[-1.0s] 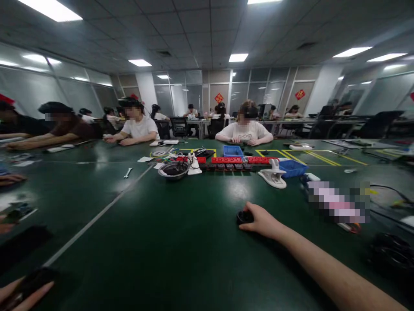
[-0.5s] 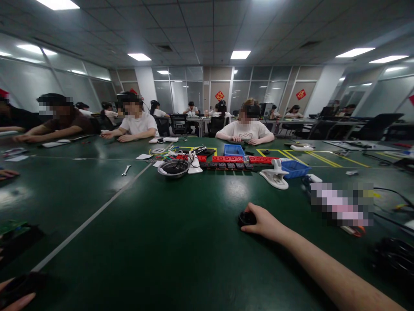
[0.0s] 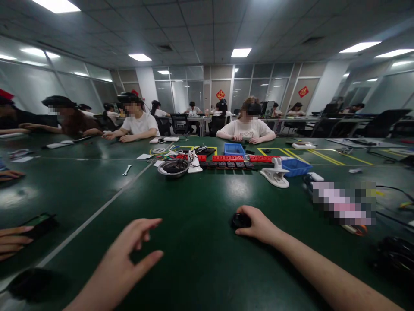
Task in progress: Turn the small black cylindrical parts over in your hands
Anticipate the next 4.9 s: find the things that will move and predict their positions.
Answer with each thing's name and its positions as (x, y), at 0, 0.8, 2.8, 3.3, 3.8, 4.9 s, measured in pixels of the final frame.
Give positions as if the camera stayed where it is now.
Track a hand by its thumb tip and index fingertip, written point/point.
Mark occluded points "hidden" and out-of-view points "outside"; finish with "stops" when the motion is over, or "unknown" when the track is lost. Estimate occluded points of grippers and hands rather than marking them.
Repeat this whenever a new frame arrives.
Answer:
black cylindrical part: (241, 221) (253, 211) hidden hidden (23, 282) hidden
right hand: (239, 233)/(239, 218) (246, 212)/(243, 206) (244, 215)/(241, 213) stops

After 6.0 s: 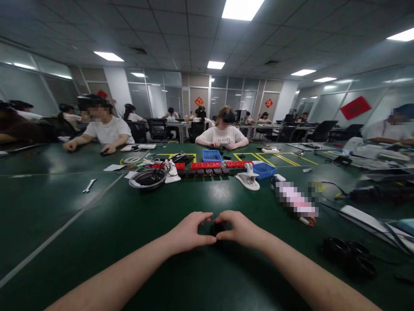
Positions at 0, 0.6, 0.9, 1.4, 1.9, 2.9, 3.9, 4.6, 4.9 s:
black cylindrical part: (217, 229) (210, 232) (209, 231) (204, 225) (207, 226) (205, 225) (206, 227) (204, 224) (211, 220)
left hand: (215, 242)/(214, 214) (212, 242)/(213, 222) (212, 243)/(210, 225) (208, 231)/(204, 220) (207, 234)/(208, 214) (207, 233)/(203, 221) (206, 235)/(208, 221) (207, 230)/(204, 219) (212, 228)/(212, 213)
right hand: (218, 238)/(214, 224) (217, 246)/(208, 232) (213, 245)/(211, 234) (202, 236)/(208, 224) (210, 241)/(206, 225) (205, 238)/(212, 228) (213, 239)/(205, 229) (204, 233)/(209, 224) (214, 236)/(204, 220)

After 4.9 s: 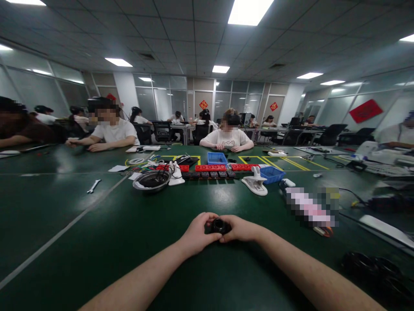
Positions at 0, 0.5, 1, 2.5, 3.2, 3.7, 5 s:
right hand: (221, 244)/(211, 226) (224, 244)/(217, 232) (216, 243)/(222, 230) (212, 236)/(219, 228) (221, 244)/(215, 233) (220, 247)/(220, 231) (221, 243)/(216, 233)

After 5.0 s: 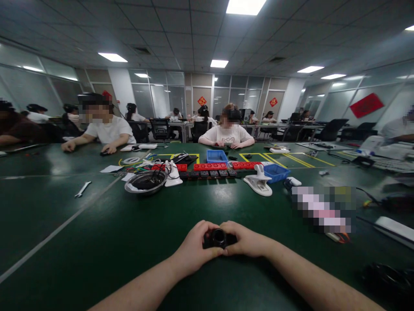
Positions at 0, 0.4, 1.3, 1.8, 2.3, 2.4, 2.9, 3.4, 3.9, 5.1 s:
right hand: (224, 256)/(218, 243) (225, 256)/(219, 243) (226, 259)/(218, 245) (226, 257)/(219, 244) (216, 255)/(223, 239) (214, 251)/(222, 236) (224, 259)/(218, 243) (224, 258)/(221, 243) (216, 247)/(221, 237) (224, 256)/(221, 242)

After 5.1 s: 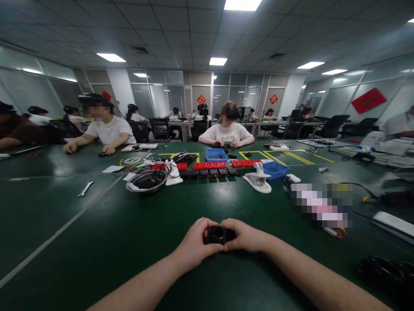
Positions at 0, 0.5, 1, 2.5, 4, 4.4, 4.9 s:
right hand: (224, 251)/(220, 238) (216, 252)/(214, 228) (223, 251)/(218, 238) (223, 255)/(217, 239) (223, 251)/(217, 237) (224, 249)/(219, 238) (218, 250)/(224, 236)

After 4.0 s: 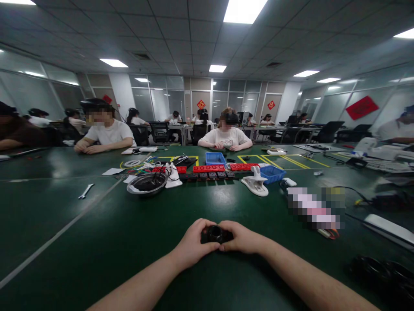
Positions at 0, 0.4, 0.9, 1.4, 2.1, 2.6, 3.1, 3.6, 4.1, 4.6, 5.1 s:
right hand: (221, 251)/(215, 238) (222, 249)/(218, 239) (216, 250)/(222, 236) (221, 254)/(213, 238) (224, 249)/(217, 240) (220, 251)/(221, 237) (214, 255)/(215, 235) (223, 256)/(217, 242) (224, 253)/(218, 242) (214, 244)/(220, 235) (222, 253)/(214, 239)

